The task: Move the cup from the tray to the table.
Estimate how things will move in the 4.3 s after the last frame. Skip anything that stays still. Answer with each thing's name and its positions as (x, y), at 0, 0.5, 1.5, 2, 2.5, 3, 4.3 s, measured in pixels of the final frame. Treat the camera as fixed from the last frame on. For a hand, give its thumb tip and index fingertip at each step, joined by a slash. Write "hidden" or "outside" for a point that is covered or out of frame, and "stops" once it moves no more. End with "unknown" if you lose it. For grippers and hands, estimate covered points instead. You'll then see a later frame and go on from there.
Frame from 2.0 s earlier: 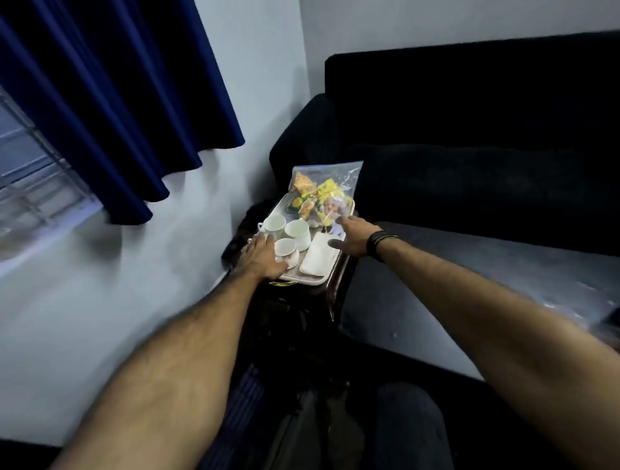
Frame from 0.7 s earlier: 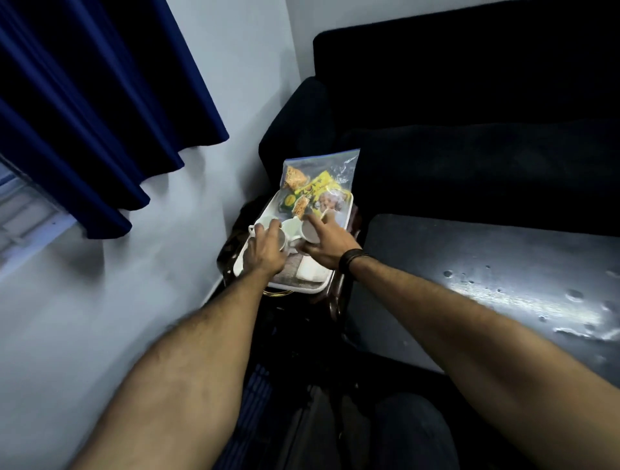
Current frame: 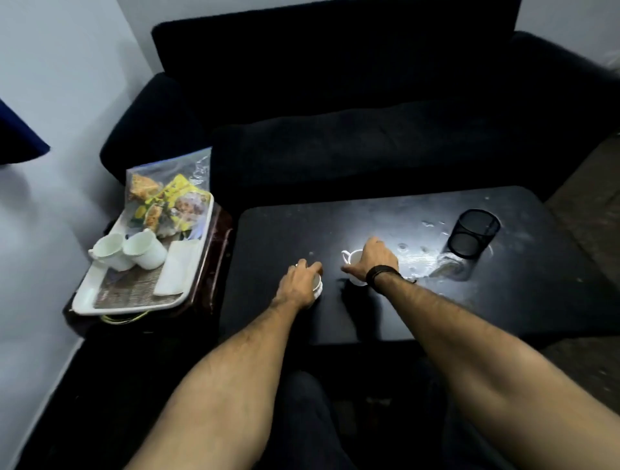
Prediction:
small patterned white cup: (314, 286) (319, 274) (330, 254) stops
patterned white cup: (356, 267) (363, 267) (360, 250) stops
plain white mug: (112, 252) (112, 252) (112, 252) (112, 252) (112, 252) (115, 246) (311, 216)
plain white mug: (144, 250) (144, 250) (144, 250) (144, 250) (144, 250) (138, 248) (359, 202)
left hand: (318, 287)/(318, 274) (331, 280)/(313, 254) (340, 261)/(323, 250) (319, 253)/(297, 231) (160, 255)/(144, 250) (135, 254)/(93, 236) (314, 224)/(313, 202)
right hand: (341, 265)/(369, 250) (351, 283)/(359, 245) (352, 257)/(367, 243) (332, 243)/(347, 211) (184, 256)/(193, 233) (140, 259)/(142, 232) (354, 216)/(357, 190)

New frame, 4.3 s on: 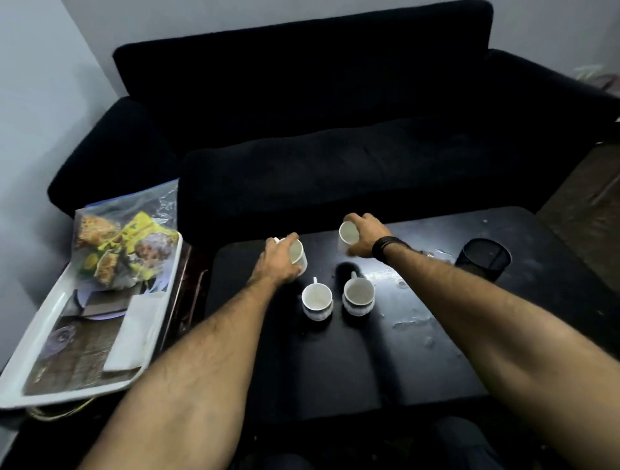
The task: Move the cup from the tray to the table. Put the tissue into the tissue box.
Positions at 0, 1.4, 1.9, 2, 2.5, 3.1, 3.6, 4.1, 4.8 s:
plain white mug: (295, 256) (314, 259) stops
plain white mug: (350, 236) (351, 256) stops
folded white tissues: (135, 331) (135, 331) (135, 331) (135, 331) (138, 327) (182, 266) (306, 255) (425, 240) (480, 250)
left hand: (299, 267)/(297, 240) (312, 259)/(292, 226) (160, 310)/(135, 296) (137, 329)/(113, 320) (129, 343)/(119, 344) (175, 280)/(177, 283) (285, 275)/(281, 274) (384, 287)/(380, 278) (422, 314)/(414, 284)
right hand: (345, 253)/(346, 223) (330, 248)/(334, 207) (207, 299)/(210, 272) (188, 315)/(191, 289) (162, 334)/(172, 308) (202, 288)/(201, 276) (329, 249)/(321, 246) (469, 233)/(462, 224) (517, 230)/(502, 232)

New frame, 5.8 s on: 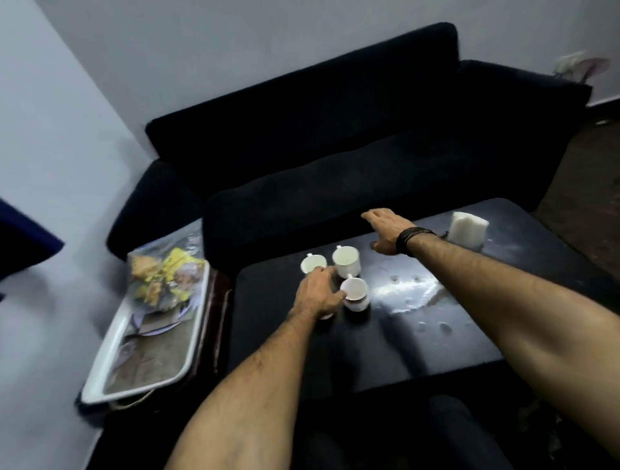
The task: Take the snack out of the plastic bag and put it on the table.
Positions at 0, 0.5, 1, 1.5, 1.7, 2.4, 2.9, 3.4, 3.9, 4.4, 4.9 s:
clear zip plastic bag: (167, 266) (167, 266) (167, 266) (167, 266) (164, 269) (156, 276) (219, 263) (255, 309) (258, 308) (271, 325) (274, 326)
yellow snack packet: (182, 269) (182, 269) (182, 269) (182, 269) (182, 269) (172, 279) (236, 275) (251, 294) (269, 316) (288, 340) (289, 336)
orange snack packet: (145, 266) (145, 266) (145, 266) (145, 266) (145, 266) (140, 271) (209, 252) (245, 287) hidden hidden hidden
green snack packet: (149, 292) (149, 292) (149, 292) (149, 292) (149, 292) (142, 301) (203, 288) hidden hidden hidden hidden
left hand: (345, 293)/(335, 271) (191, 351)/(176, 333) (176, 339)/(162, 331) (192, 325)/(172, 319) (191, 325)/(172, 320) (190, 326)/(172, 321) (187, 298)/(188, 309) (247, 294)/(258, 304) (246, 269)/(237, 281) (249, 290)/(253, 294) (254, 288)/(258, 295)
right hand: (371, 246)/(366, 214) (233, 303)/(231, 271) (181, 315)/(187, 287) (179, 270)/(203, 251) (165, 259)/(201, 239) (163, 254)/(165, 258) (226, 256)/(231, 254) (260, 324)/(260, 316) (268, 320)/(256, 321) (248, 293)/(255, 287) (256, 292)/(257, 290)

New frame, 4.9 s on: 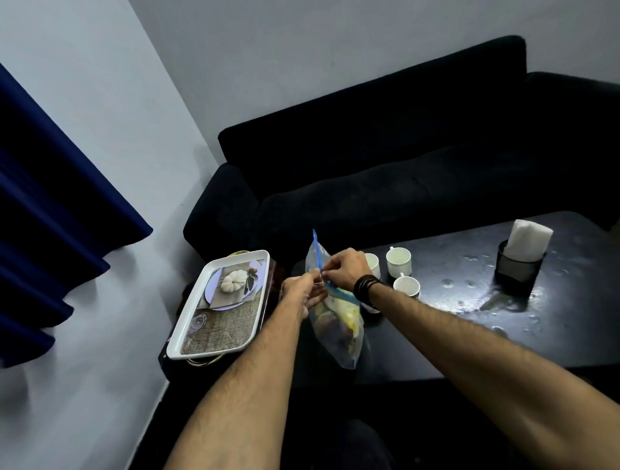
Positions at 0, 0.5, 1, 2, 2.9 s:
left hand: (320, 272)/(324, 279) (332, 276)/(325, 278) (321, 273)/(315, 276) (317, 297)/(308, 307) (300, 300)/(294, 300)
right hand: (323, 275)/(324, 274) (316, 273)/(327, 280) (331, 269)/(335, 272) (324, 273)/(329, 267) (354, 278)/(349, 256)

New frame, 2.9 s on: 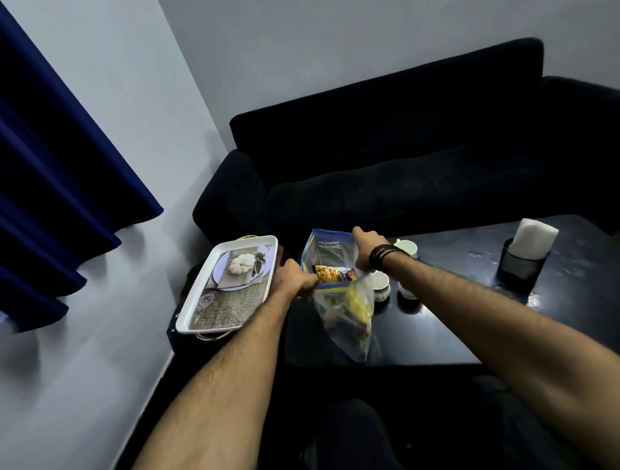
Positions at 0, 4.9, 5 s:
clear zip plastic bag: (340, 296) (299, 272) (288, 275)
yellow snack packet: (357, 310) (297, 275) (302, 278)
orange snack packet: (327, 275) (338, 250) (340, 251)
left hand: (310, 282)/(304, 282) (261, 272)/(261, 279) (239, 269)/(240, 276)
right hand: (364, 264)/(360, 243) (327, 262)/(321, 259) (325, 263)/(327, 261)

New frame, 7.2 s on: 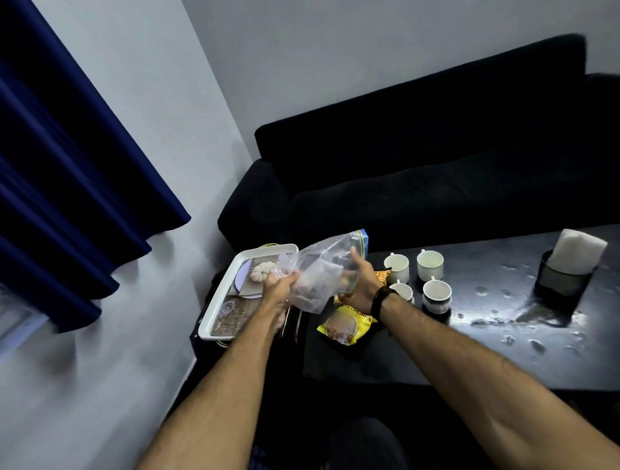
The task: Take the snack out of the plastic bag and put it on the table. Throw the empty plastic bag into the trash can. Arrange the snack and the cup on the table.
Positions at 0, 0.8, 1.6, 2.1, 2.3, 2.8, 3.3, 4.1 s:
clear zip plastic bag: (322, 269) (351, 250) (520, 261) outside outside outside outside hidden
left hand: (295, 276)/(292, 275) (354, 257)/(345, 246) (499, 270)/(495, 270) outside outside outside outside (478, 328)/(463, 308)
right hand: (348, 249)/(332, 267) (365, 259)/(362, 238) (519, 280)/(523, 265) outside outside outside outside (513, 304)/(520, 284)

